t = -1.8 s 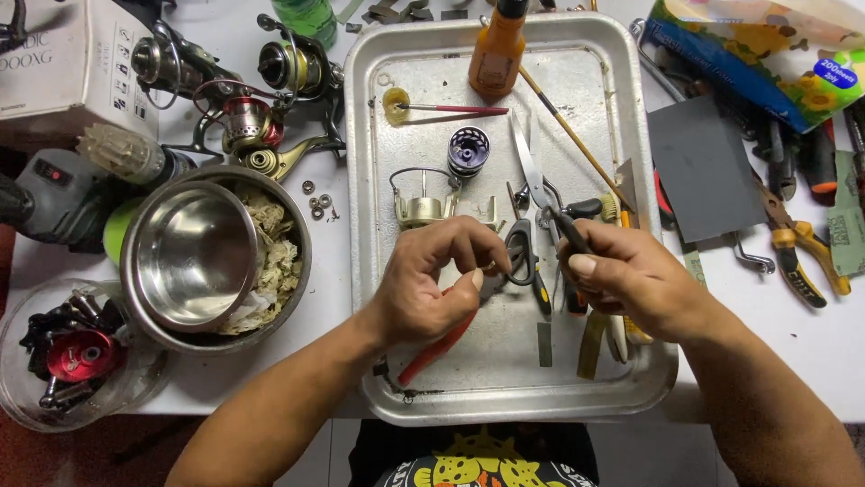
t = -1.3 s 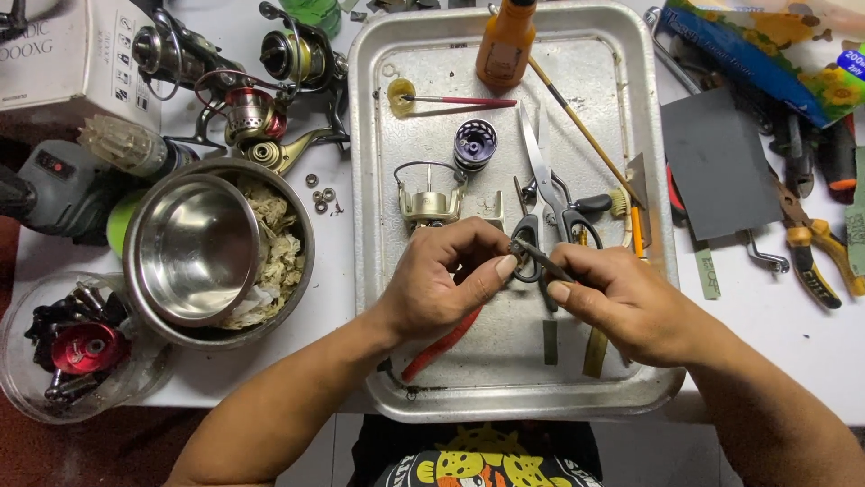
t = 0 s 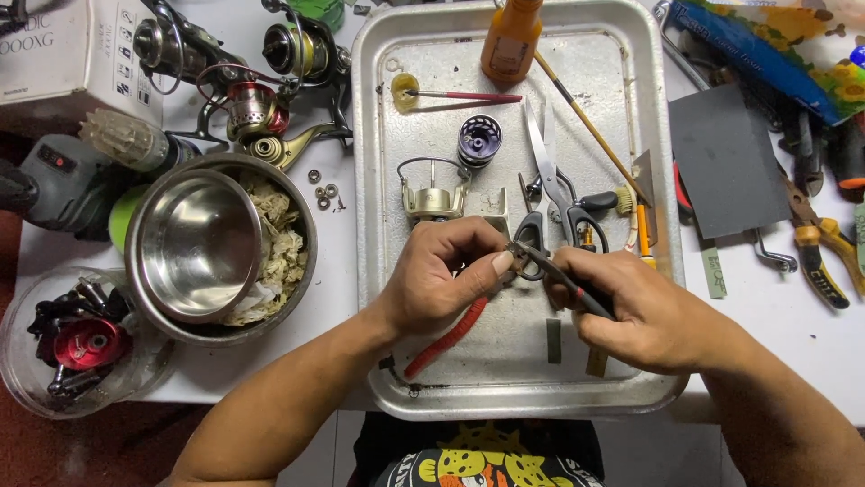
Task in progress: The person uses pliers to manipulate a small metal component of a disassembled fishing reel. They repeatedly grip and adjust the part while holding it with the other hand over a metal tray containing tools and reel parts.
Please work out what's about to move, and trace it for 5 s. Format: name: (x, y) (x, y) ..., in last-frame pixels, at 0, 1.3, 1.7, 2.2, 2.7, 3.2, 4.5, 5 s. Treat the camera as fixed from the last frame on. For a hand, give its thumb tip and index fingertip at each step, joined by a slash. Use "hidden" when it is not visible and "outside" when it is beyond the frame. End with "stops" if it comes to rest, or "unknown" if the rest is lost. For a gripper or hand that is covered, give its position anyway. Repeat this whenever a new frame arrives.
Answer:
black-handled pliers: (568, 283) (573, 293) (576, 290) (573, 278) (579, 279) (576, 276) (601, 228) (603, 234)
small metal reel shaft component: (514, 252) (520, 264) (520, 257) (520, 247) (521, 250) (521, 245) (529, 254) (536, 254)
left hand: (509, 263)/(506, 275) (514, 279)/(527, 276) (512, 261)/(512, 267) (514, 254)/(515, 263) (515, 256)/(515, 262) (516, 256)/(526, 259) (503, 291)/(526, 282) (507, 274)/(525, 252)
right hand: (579, 316)/(562, 309) (586, 327)/(579, 315) (592, 322)/(588, 308) (586, 313)/(581, 302) (590, 313)/(594, 305) (590, 312)/(582, 298) (590, 281)/(546, 239) (595, 275)/(554, 227)

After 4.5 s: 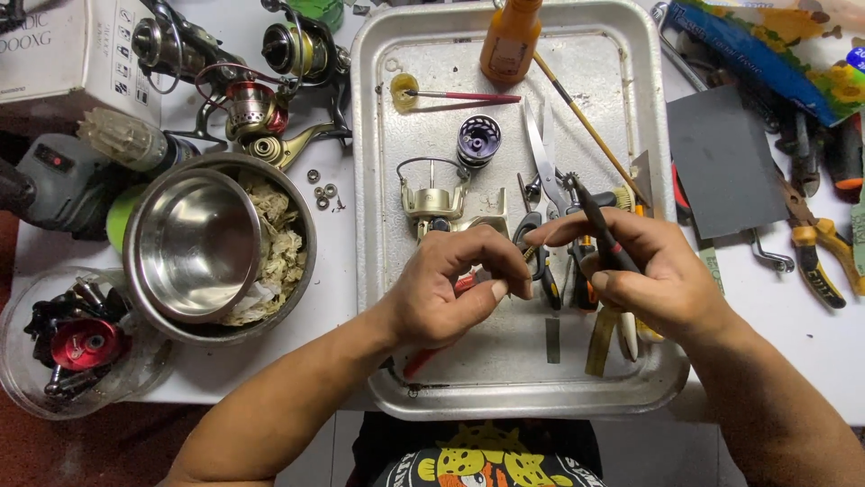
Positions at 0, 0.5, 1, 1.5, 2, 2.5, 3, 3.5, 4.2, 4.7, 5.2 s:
black-handled pliers: (600, 227) (602, 233) (616, 220) (586, 246) (589, 242) (582, 272) (586, 293) (584, 298) (587, 301) (586, 302) (580, 284)
small metal reel shaft component: (528, 253) (536, 253) (541, 240) (536, 288) (503, 276) (502, 293) (513, 287) (516, 287) (519, 288) (520, 291) (524, 266)
left hand: (503, 290)/(526, 282) (507, 273)/(525, 251) (513, 267)/(531, 241) (533, 294)/(550, 273) (513, 256)/(490, 266) (517, 281)/(490, 286) (521, 295)/(514, 298) (513, 300)/(511, 300) (512, 304)/(516, 302) (509, 301)/(514, 299) (511, 265)/(526, 259)
right hand: (590, 280)/(546, 238) (594, 274)/(553, 227) (628, 265)/(568, 210) (594, 285)/(533, 249) (607, 290)/(544, 268) (617, 315)/(542, 312) (625, 331)/(550, 327) (622, 335)/(550, 334) (625, 337)/(549, 342) (627, 339)/(552, 344) (601, 318)/(564, 299)

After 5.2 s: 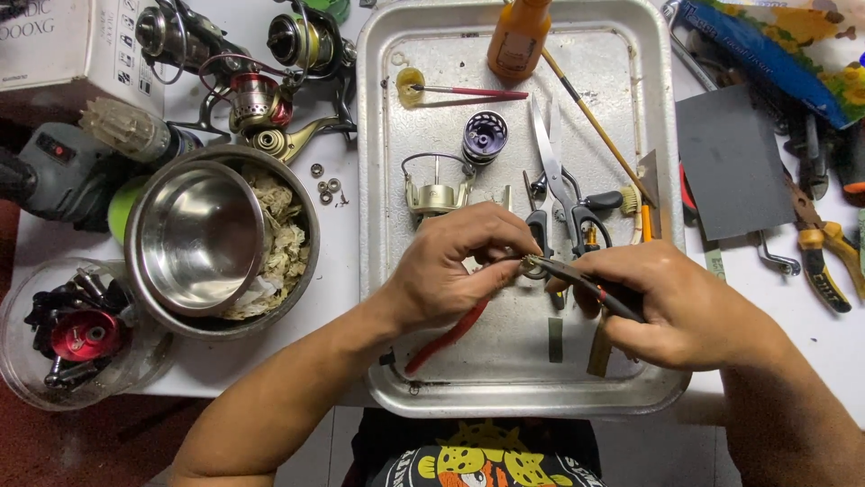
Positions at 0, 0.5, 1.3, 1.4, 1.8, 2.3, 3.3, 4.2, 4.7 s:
small metal reel shaft component: (530, 264) (526, 258) (533, 245) (532, 245) (526, 247) stops
left hand: (517, 262)/(533, 257) (518, 259)/(528, 237) (528, 276)/(530, 270) (524, 275)/(527, 271) (520, 274)/(523, 271) (524, 273)/(528, 264) (525, 279)/(531, 270) (523, 278)/(531, 265) (525, 282)/(529, 273)
right hand: (606, 318)/(569, 299) (595, 312)/(563, 269) (600, 298)/(569, 251) (594, 296)/(571, 258) (595, 299)/(566, 257) (601, 301)/(576, 256) (594, 299)/(565, 260) (589, 305)/(568, 268) (589, 303)/(570, 272)

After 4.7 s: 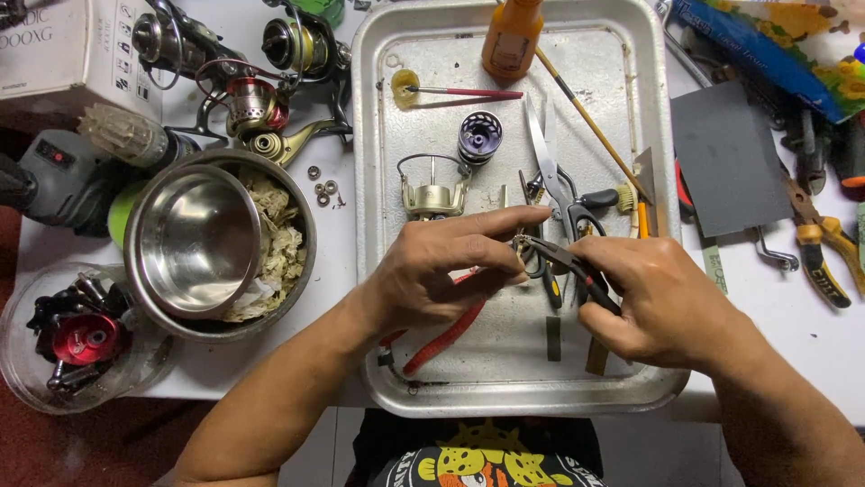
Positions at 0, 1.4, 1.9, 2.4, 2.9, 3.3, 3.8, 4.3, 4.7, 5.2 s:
left hand: (519, 281)/(523, 272) (507, 272)/(515, 262) (508, 270)/(513, 264) (508, 274)/(506, 260) (514, 272)/(519, 262) (509, 272)/(520, 269) (507, 270)/(520, 261) (505, 262)/(513, 259) (510, 272)/(519, 269) (514, 270)/(521, 264)
right hand: (586, 301)/(567, 271) (588, 307)/(553, 285) (586, 312)/(557, 295) (596, 311)/(564, 293) (595, 315)/(555, 297) (593, 312)/(559, 291) (594, 298)/(564, 279) (589, 310)/(562, 259) (587, 305)/(559, 258) (590, 310)/(595, 295)

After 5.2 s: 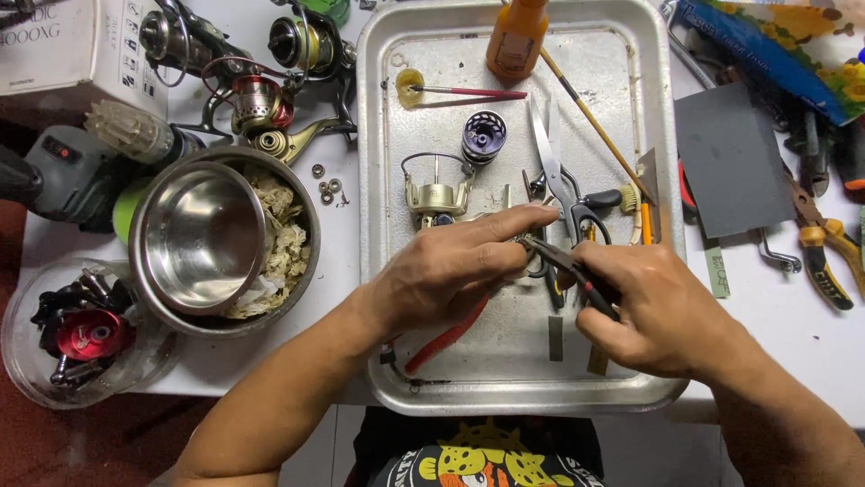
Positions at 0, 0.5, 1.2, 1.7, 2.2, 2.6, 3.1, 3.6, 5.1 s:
left hand: (518, 268)/(525, 262) (513, 267)/(523, 261) (511, 270)/(527, 257) (513, 274)/(521, 270) (511, 277)/(524, 270) (510, 272)/(522, 269) (517, 275)/(533, 259) (521, 275)/(531, 262) (512, 294)/(519, 233)
right hand: (592, 309)/(597, 295) (590, 309)/(570, 295) (599, 300)/(580, 286) (584, 306)/(567, 267) (584, 305)/(596, 301) (583, 310)/(597, 309) (580, 304)/(595, 304) (582, 309)/(594, 305) (590, 303)/(601, 298)

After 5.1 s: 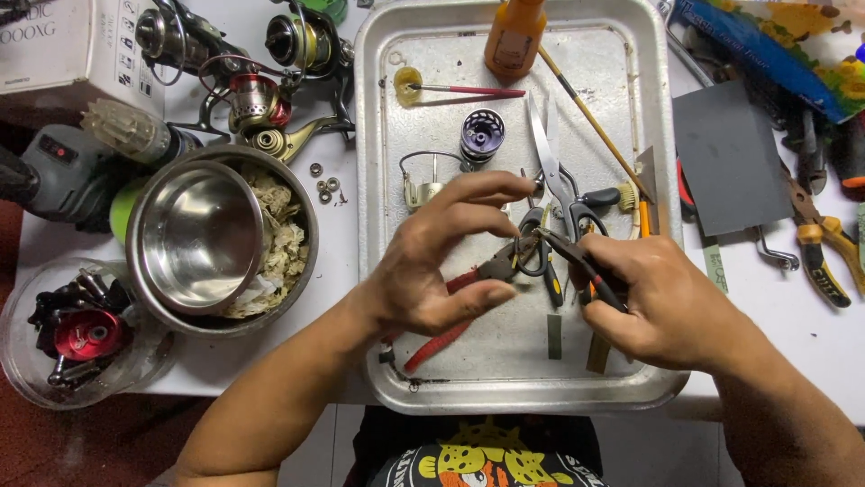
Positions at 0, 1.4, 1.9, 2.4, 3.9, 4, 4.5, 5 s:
black-handled pliers: (585, 266) (567, 276) (565, 270) stops
small metal reel shaft component: (530, 239) (514, 254) (511, 249) stops
left hand: (511, 292)/(519, 231) (515, 273)/(543, 244) (504, 268)/(543, 230) (503, 258)/(542, 219) (505, 271)/(537, 204) (506, 267)/(527, 210) (506, 270)/(542, 226) (500, 265)/(543, 215)
right hand: (589, 301)/(601, 296) (579, 303)/(582, 290) (579, 298)/(584, 287) (577, 299)/(589, 287) (578, 297)/(587, 280) (575, 294)/(581, 279) stops

